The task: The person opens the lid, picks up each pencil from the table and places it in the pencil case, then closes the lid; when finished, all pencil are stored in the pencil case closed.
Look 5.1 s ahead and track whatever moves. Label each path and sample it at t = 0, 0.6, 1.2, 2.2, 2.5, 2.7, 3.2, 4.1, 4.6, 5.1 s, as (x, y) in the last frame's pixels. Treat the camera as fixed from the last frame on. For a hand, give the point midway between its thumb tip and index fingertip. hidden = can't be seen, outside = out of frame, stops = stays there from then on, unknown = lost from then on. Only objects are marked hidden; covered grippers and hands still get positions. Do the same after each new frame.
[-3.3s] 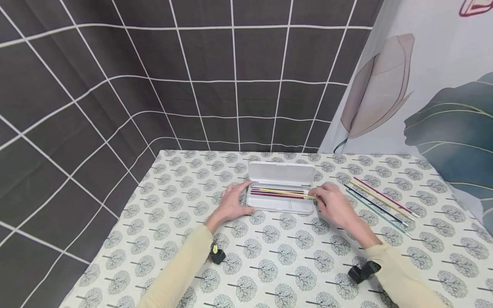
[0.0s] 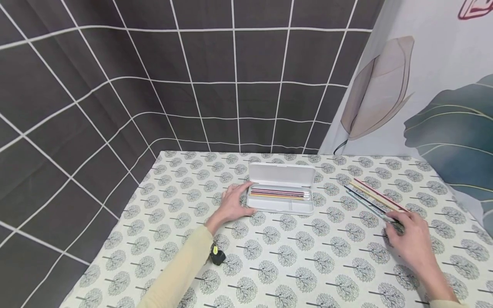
teal pencil: (377, 213) (377, 213) (378, 213) (377, 213) (376, 214) (376, 215) (369, 212) (355, 204) (346, 201) (337, 198)
right hand: (394, 221) (408, 230) (410, 233) (407, 231) (406, 232) (407, 232) (401, 229) (386, 220) (378, 215) (369, 210)

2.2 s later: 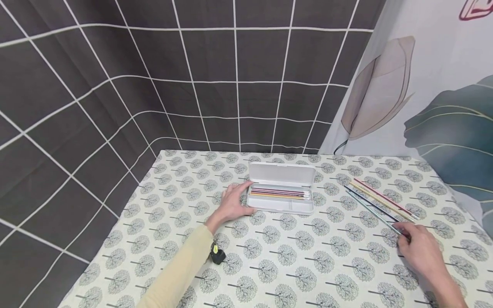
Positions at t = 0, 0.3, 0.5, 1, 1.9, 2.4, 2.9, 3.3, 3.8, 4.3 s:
teal pencil: (377, 213) (376, 214) (376, 215) (369, 212) (355, 204) (346, 201) (337, 198) (328, 196) (321, 194) (314, 192)
right hand: (406, 231) (406, 232) (406, 232) (401, 229) (385, 220) (378, 214) (368, 210) (359, 208) (351, 204) (343, 202)

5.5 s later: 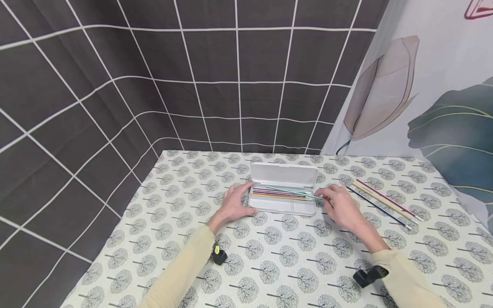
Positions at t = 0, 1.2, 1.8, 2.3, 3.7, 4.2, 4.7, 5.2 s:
teal pencil: (294, 192) (283, 193) stops
right hand: (325, 199) (314, 198) (309, 196) (307, 196) (342, 197) (381, 210) (403, 220) (411, 224)

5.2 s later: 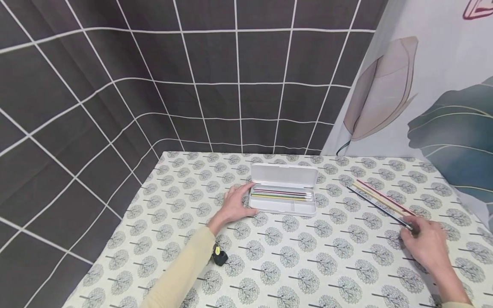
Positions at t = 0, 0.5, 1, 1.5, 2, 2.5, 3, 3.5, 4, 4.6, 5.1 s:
dark blue pencil: (379, 208) (379, 208) (379, 207) (379, 208) (378, 208) (376, 208) (371, 207) (362, 205) (355, 203) (342, 201) (335, 198)
right hand: (412, 225) (410, 224) (409, 222) (410, 222) (409, 222) (409, 223) (404, 222) (394, 219) (387, 217) (375, 214) (366, 210)

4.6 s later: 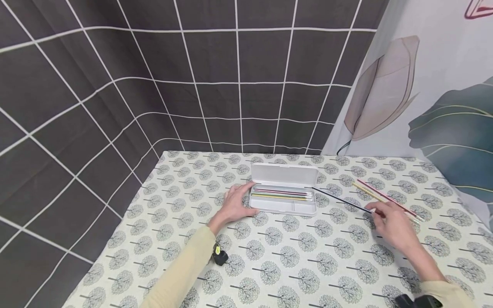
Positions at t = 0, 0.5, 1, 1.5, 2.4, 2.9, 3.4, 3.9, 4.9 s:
dark blue pencil: (343, 201) (335, 198) (324, 197) (313, 195) (299, 191) (291, 192) (286, 193) (282, 192) (280, 193)
right hand: (376, 214) (366, 210) (356, 206) (344, 202) (328, 198) (322, 197) (316, 196) (312, 195) (309, 195)

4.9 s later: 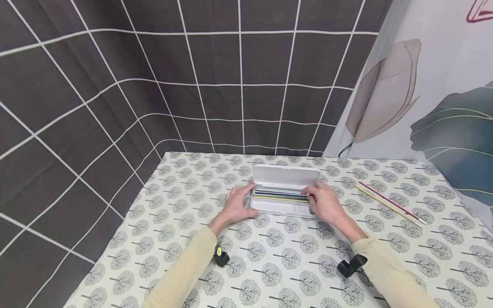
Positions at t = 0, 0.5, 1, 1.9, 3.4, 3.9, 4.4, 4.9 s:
right hand: (311, 197) (314, 195) (344, 199) (411, 216) (416, 218) (414, 221) stops

